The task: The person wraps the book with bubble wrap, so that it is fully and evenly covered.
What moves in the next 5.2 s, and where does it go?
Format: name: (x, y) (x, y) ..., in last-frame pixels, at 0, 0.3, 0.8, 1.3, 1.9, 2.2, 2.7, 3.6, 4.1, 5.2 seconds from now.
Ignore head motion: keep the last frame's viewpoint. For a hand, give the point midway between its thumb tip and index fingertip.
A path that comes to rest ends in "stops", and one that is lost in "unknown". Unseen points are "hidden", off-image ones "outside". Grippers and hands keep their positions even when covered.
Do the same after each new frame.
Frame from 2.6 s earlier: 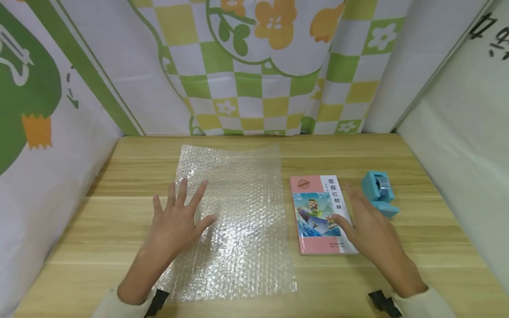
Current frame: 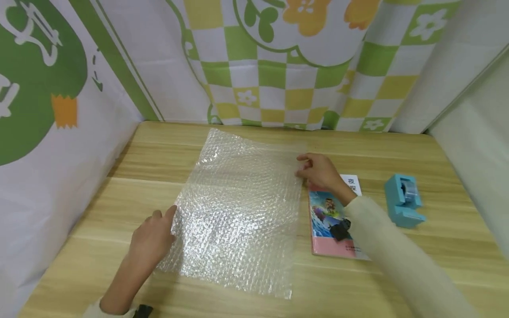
clear bubble wrap sheet: (237, 212) (238, 209) (237, 204) stops
pink illustrated book: (338, 216) (338, 216) (338, 216) (338, 216) (338, 216) (341, 215) (340, 214) (345, 217) (352, 210) (288, 176)
left hand: (179, 223) (179, 208) (182, 190) (195, 187) (281, 205) (315, 221) (326, 236) (327, 226) (332, 219) (264, 188)
right hand: (299, 166) (306, 171) (311, 175) (322, 176) (358, 202) (357, 207) (355, 214) (360, 221) (365, 217) (311, 178)

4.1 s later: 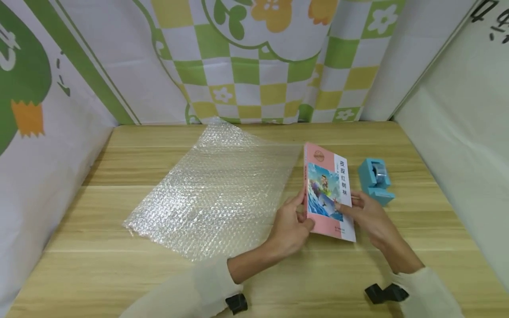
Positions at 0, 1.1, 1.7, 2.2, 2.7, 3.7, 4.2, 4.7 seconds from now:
clear bubble wrap sheet: (215, 194) (215, 194) (215, 194) (215, 194) (215, 194) (215, 194) (217, 191) (220, 182)
pink illustrated book: (328, 191) (267, 165) (230, 170) (225, 178) stops
left hand: (311, 201) (245, 180) (209, 184) (208, 189) (210, 188) (216, 188) (216, 190) (214, 174)
right hand: (342, 197) (289, 166) (252, 172) (246, 180) (245, 182) (242, 266) (233, 230) (234, 179)

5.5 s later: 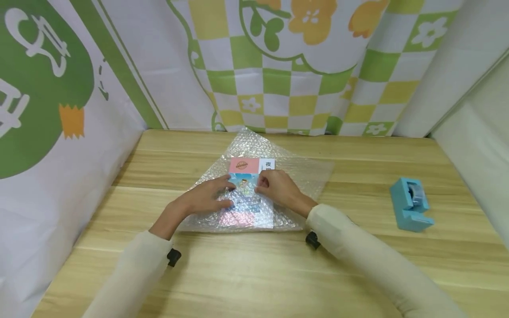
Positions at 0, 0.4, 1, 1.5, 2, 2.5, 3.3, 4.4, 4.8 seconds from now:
right hand: (261, 190) (261, 186) (263, 143) (259, 137) (254, 144) (254, 162) (255, 178) (341, 168) (322, 181)

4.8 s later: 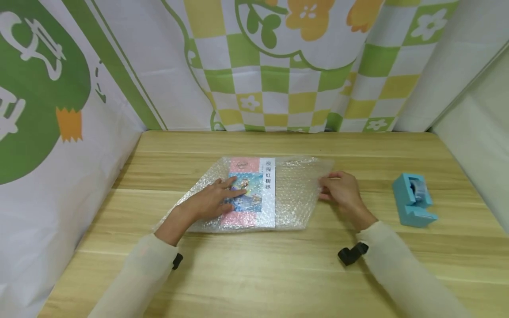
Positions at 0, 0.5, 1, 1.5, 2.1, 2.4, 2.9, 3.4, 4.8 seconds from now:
clear bubble wrap sheet: (249, 195) (247, 195) (238, 195) (237, 196) (236, 196) (236, 196) (237, 197) (235, 197) (251, 195)
left hand: (244, 198) (244, 198) (245, 198) (244, 199) (243, 199) (244, 198) (224, 191) (188, 199) (248, 188)
right hand: (323, 179) (313, 166) (275, 161) (255, 173) (254, 184) stops

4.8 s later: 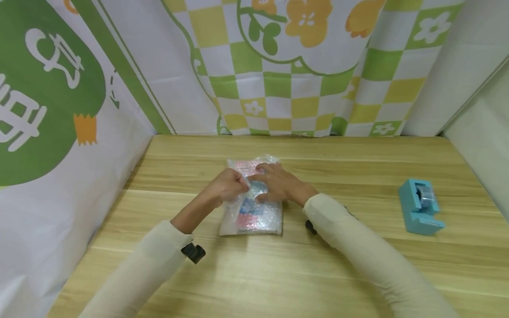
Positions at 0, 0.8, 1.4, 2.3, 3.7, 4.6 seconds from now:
left hand: (249, 191) (256, 202) (261, 215) stops
right hand: (256, 189) (259, 187) (260, 187) (441, 198) (429, 214) (424, 230)

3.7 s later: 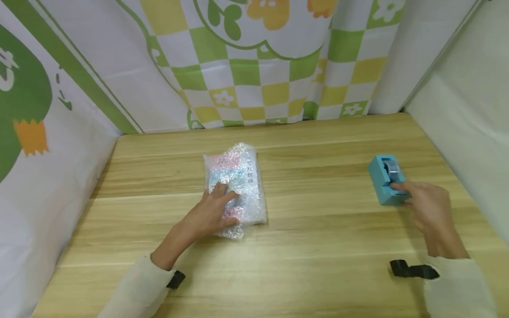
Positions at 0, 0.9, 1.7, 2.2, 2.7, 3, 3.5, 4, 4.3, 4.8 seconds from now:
piece of clear tape: hidden hidden (393, 203) (350, 198) (273, 179) (248, 194) (239, 192) stops
right hand: (397, 185) (394, 201) (399, 216) (353, 197) (276, 183) (258, 196) (252, 194) (250, 192) stops

